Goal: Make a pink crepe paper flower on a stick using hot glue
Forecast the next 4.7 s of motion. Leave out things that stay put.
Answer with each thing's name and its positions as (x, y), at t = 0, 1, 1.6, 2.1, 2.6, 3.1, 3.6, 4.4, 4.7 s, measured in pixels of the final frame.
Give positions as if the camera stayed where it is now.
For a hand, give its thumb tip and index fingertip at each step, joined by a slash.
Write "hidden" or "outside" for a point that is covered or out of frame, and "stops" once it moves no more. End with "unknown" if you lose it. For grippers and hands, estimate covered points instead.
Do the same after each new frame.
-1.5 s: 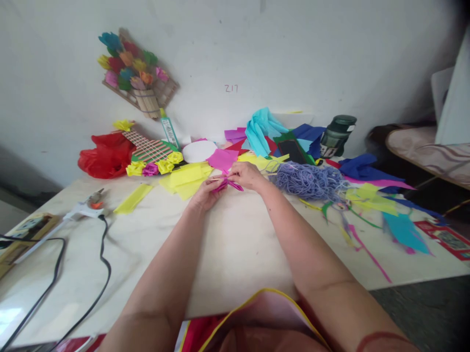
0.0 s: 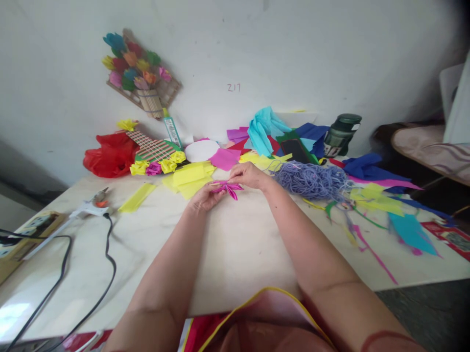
pink crepe paper flower: (228, 188) (224, 178) (223, 181) (221, 183) (222, 180) (219, 181) (217, 182) (211, 181) (207, 179)
thin wooden stick: (222, 182) (230, 175) (229, 173) (228, 176) (228, 174) (228, 175) (227, 176) (229, 176) (231, 176)
left hand: (222, 187)/(223, 181) (223, 178)/(224, 176) (222, 179)/(223, 177) (221, 182)/(223, 178) (219, 179)/(221, 175) (223, 180)/(221, 173) (220, 178)/(219, 176) (213, 175)/(212, 175) (208, 173)/(208, 174)
right hand: (227, 182)/(229, 184) (228, 172)/(228, 175) (226, 176)/(226, 177) (226, 176)/(226, 179) (226, 174)/(224, 177) (225, 177)/(223, 178) (224, 178)/(221, 177) (227, 176)/(226, 177) (232, 176)/(231, 177)

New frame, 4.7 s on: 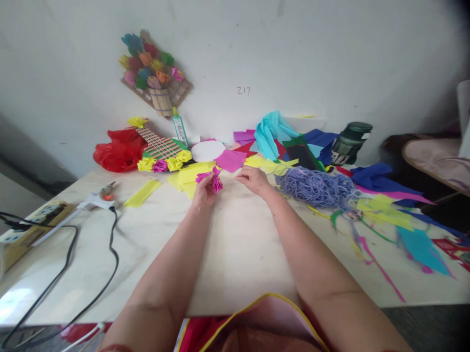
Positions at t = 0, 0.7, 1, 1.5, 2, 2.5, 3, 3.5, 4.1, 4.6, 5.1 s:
pink crepe paper flower: (212, 179) (210, 179) (208, 179) (193, 176) (73, 221) (28, 252) outside (108, 194) (194, 181) stops
white hot glue gun: (97, 199) (97, 199) (97, 199) (97, 199) (97, 199) (105, 202) (111, 193) (166, 146) (227, 163) (231, 172) (230, 175)
thin wooden stick: (236, 178) (235, 187) (232, 190) (253, 196) (253, 196) (253, 196) (253, 196) (253, 196) hidden hidden hidden
left hand: (213, 174)/(213, 174) (210, 174)/(208, 174) (208, 174)/(207, 174) (190, 169)/(189, 169) (77, 212)/(75, 210) (31, 241)/(28, 239) outside (105, 185)/(107, 185) (195, 177)/(194, 177) stops
right hand: (237, 178)/(236, 179) (238, 188)/(237, 189) (236, 187)/(236, 189) (216, 190)/(215, 192) (126, 212)/(124, 208) (102, 214)/(103, 204) (106, 204)/(106, 192) (145, 155)/(153, 153) (214, 174)/(223, 177) (224, 181)/(228, 185) (224, 183)/(228, 187)

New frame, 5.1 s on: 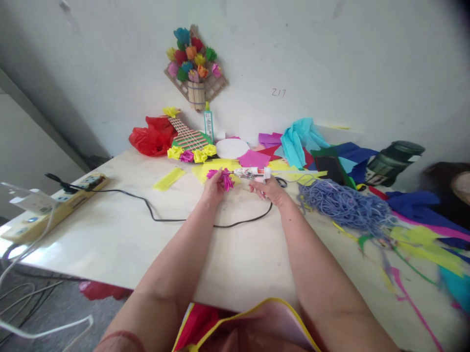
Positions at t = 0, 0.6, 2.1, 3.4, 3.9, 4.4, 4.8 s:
white hot glue gun: (256, 175) (255, 176) (255, 177) (248, 180) (246, 187) stops
right hand: (251, 182)/(253, 187) (248, 184)/(253, 188) (247, 185)/(252, 187) (248, 187)/(253, 182) (258, 188)/(257, 188) (268, 196)/(268, 189) (274, 188)/(276, 184)

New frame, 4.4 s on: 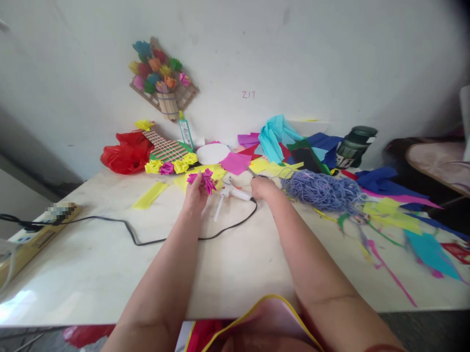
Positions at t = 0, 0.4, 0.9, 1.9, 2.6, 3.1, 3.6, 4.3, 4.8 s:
pink crepe paper flower: (203, 180) (204, 180) (199, 179) (191, 181) (190, 180) (194, 180) (195, 181) (213, 184) (215, 185)
stack of yellow crepe paper sheets: (214, 173) (214, 173) (214, 173) (210, 182) (208, 179) (210, 168) (212, 159) stops
left hand: (200, 171)/(204, 176) (202, 172)/(205, 176) (195, 171)/(199, 175) (185, 173)/(191, 176) (184, 173)/(190, 176) (189, 173)/(194, 176) (191, 174)/(197, 177) (213, 174)/(216, 179) (215, 176)/(218, 180)
right hand: (253, 195)/(252, 189) (258, 187)/(259, 183) (244, 175)/(247, 173) (204, 184)/(204, 170) (204, 178)/(199, 175) unknown

